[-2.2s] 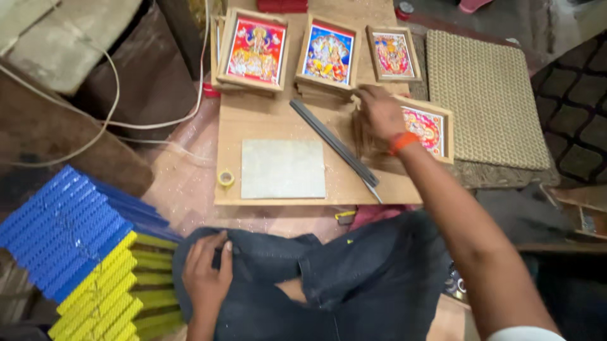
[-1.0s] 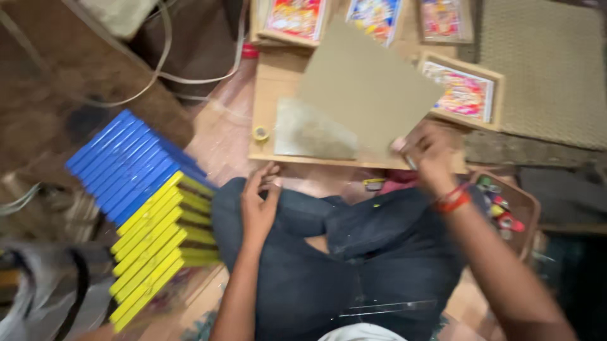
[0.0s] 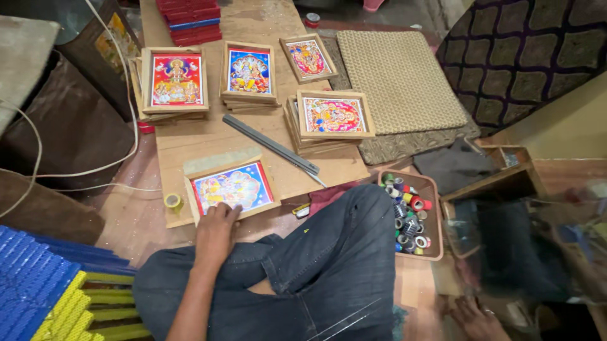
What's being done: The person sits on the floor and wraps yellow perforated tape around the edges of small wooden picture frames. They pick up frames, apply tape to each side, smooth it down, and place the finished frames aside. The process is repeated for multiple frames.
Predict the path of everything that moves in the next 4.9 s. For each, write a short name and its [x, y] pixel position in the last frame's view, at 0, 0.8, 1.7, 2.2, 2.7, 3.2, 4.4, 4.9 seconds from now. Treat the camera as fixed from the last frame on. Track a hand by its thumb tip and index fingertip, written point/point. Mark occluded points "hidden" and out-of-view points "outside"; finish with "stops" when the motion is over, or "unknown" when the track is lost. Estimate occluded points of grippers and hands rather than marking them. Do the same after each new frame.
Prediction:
clear plastic sheet: hidden hidden [279, 241] [225, 187] [225, 181] [225, 182] [237, 185] [237, 183]
left hand: [236, 224]/[239, 207] [236, 229]/[232, 214] [241, 238]/[243, 223] [204, 230]/[193, 220] [208, 239]/[204, 223] [209, 237]/[204, 226] [207, 177]/[207, 166] unknown
right hand: [452, 315]/[438, 295] [467, 317]/[443, 282] [323, 185]/[332, 156] [271, 190]/[272, 173] [283, 209]/[277, 196] [283, 207]/[277, 199] [280, 222]/[279, 214] [279, 221]/[278, 212]

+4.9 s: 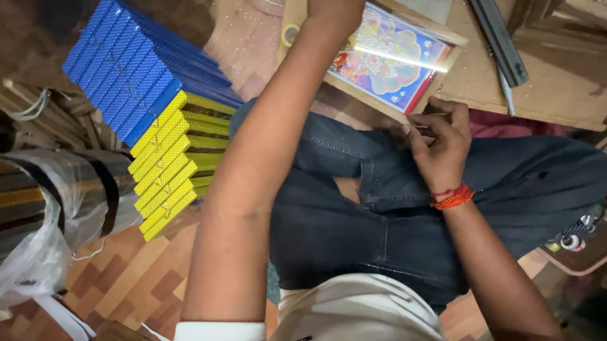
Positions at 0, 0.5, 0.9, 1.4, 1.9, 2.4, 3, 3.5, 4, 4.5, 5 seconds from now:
wooden frame with blue deity picture: [390, 57] [385, 63] [385, 63] [385, 63] [385, 63] [385, 63] [385, 63] [385, 63] [377, 68] stops
clear plastic sheet: [391, 57] [386, 63] [386, 63] [386, 63] [386, 63] [386, 63] [386, 63] [386, 63] [378, 66] stops
roll of yellow dotted tape: [290, 34] [310, 60] [326, 82] [401, 165] [421, 155] [423, 141] [420, 140] [414, 134] stops
right hand: [408, 126]/[414, 115] [417, 123]/[431, 107] [425, 143]/[437, 129] [398, 174]/[416, 171] [413, 164]/[422, 148] [414, 154]/[419, 133] [414, 155]/[414, 130] [409, 139]/[413, 122] [419, 116]/[398, 87] stops

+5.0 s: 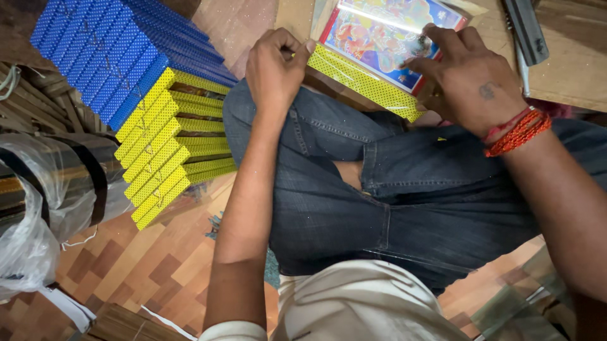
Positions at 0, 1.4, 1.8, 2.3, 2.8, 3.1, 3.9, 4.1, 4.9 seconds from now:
wooden frame with blue deity picture: [389, 44] [385, 40] [382, 40] [384, 40] [375, 33] [382, 40] [378, 41] [382, 49] [433, 149]
clear plastic sheet: [390, 42] [386, 37] [383, 39] [384, 38] [375, 30] [384, 39] [378, 39] [383, 46] [429, 145]
roll of yellow dotted tape: [427, 117] [427, 117] [427, 117] [427, 117] [427, 117] [428, 115] [431, 110] [443, 112] [454, 37]
left hand: [309, 43]/[294, 54] [325, 74]/[327, 47] [319, 69]/[326, 45] [317, 71]/[328, 45] [310, 72]/[329, 48] [305, 69]/[331, 48] [305, 71]/[332, 48] [312, 67]/[330, 49] [335, 113]/[344, 93]
right hand: [427, 93]/[409, 63] [410, 104]/[408, 68] [404, 100]/[405, 65] [412, 106]/[402, 67] [377, 90]/[366, 33] [334, 72]/outside [384, 71]/[363, 73] [387, 56]/[376, 52] [451, 143]/[467, 131]

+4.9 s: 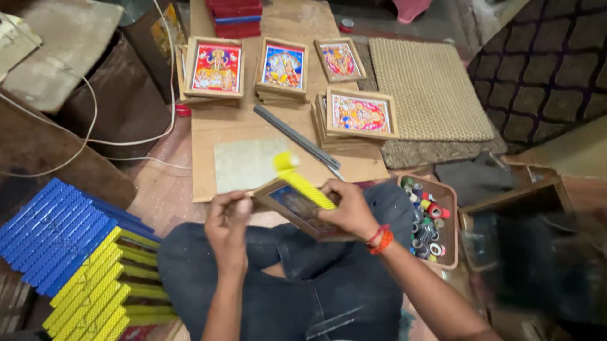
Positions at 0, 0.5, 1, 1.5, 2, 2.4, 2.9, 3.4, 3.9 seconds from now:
wooden frame with blue deity picture: [302, 208] [277, 238] [275, 241] [297, 235] [309, 240] [315, 237] [295, 235] [295, 235] [300, 236]
roll of yellow dotted tape: [286, 162] [243, 210] [227, 223] [243, 217] [245, 225] [257, 224] [234, 223] [222, 222] [220, 223]
left hand: [238, 205]/[241, 197] [242, 214]/[238, 213] [228, 236]/[225, 202] [282, 234]/[240, 200] [285, 241]/[243, 204] [297, 236]/[250, 201] [282, 236]/[228, 204] [266, 235]/[215, 208] [257, 234]/[216, 208]
right hand: [318, 212]/[322, 202] [294, 238]/[296, 224] [305, 243]/[308, 231] [304, 237]/[298, 207] [287, 246]/[275, 214] [290, 234]/[282, 216] [318, 236]/[307, 219] [342, 233]/[343, 222] [348, 239]/[350, 212]

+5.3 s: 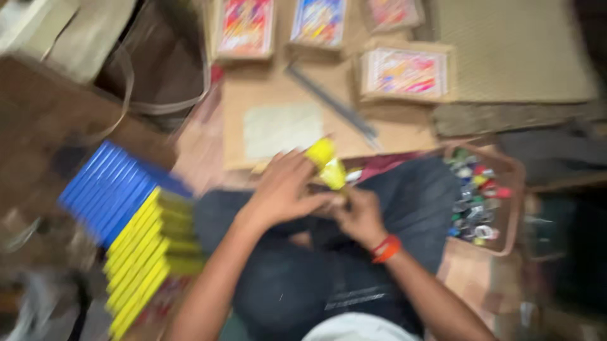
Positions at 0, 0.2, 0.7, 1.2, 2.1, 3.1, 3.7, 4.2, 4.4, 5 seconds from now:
wooden frame with blue deity picture: [308, 189] [317, 193] [321, 184] [322, 181] [314, 185] [318, 184] [314, 188] [317, 195] [318, 194] [312, 197]
clear plastic sheet: hidden hidden [320, 186] [320, 183] [313, 187] [317, 187] [311, 190] [316, 196] [317, 196] [310, 202]
roll of yellow dotted tape: [321, 152] [333, 152] [244, 134] [246, 141] [249, 143] [253, 152] [250, 156] [249, 160] [254, 161] [241, 174]
left hand: [333, 201]/[310, 175] [340, 185]/[322, 164] [251, 136]/[247, 119] [283, 147]/[242, 122] [284, 147]/[242, 120] [289, 153]/[244, 135] [284, 156]/[247, 136] [284, 161]/[244, 140] [282, 159]/[250, 141] [280, 174]/[237, 149]
right hand: [328, 205]/[331, 192] [330, 206]/[337, 193] [336, 196]/[342, 185] [340, 195]/[346, 184] [351, 171]/[334, 145] [321, 156]/[320, 145] [315, 182]/[296, 154] [362, 192]/[347, 171] [356, 202]/[357, 173] [414, 295]/[407, 281]

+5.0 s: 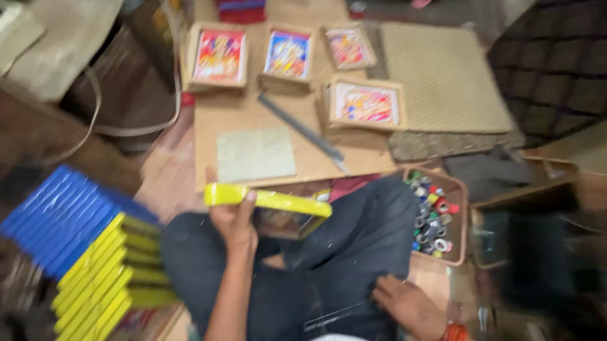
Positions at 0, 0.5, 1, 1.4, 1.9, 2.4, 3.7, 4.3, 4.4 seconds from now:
wooden frame with blue deity picture: [287, 216] [290, 229] [291, 227] [290, 225] [289, 226] [289, 226] [287, 216] [296, 218] [296, 217]
roll of yellow dotted tape: [216, 194] [217, 209] [218, 209] [218, 208] [217, 208] [216, 210] [223, 201] stops
small metal hanging hook: hidden hidden [287, 211] [286, 212] [301, 212] [298, 211] hidden hidden hidden
left hand: [256, 194]/[212, 170] [259, 210]/[212, 182] [259, 209]/[214, 183] [259, 208]/[214, 182] [257, 208]/[213, 182] [257, 210]/[214, 183] [264, 200]/[220, 176] stops
right hand: [387, 310]/[379, 296] [353, 208]/[364, 184] [297, 205]/[302, 186] [297, 203]/[303, 185] [312, 207]/[320, 180] [308, 207]/[319, 180] [309, 222]/[303, 203] [326, 225]/[329, 205] [320, 228]/[320, 204]

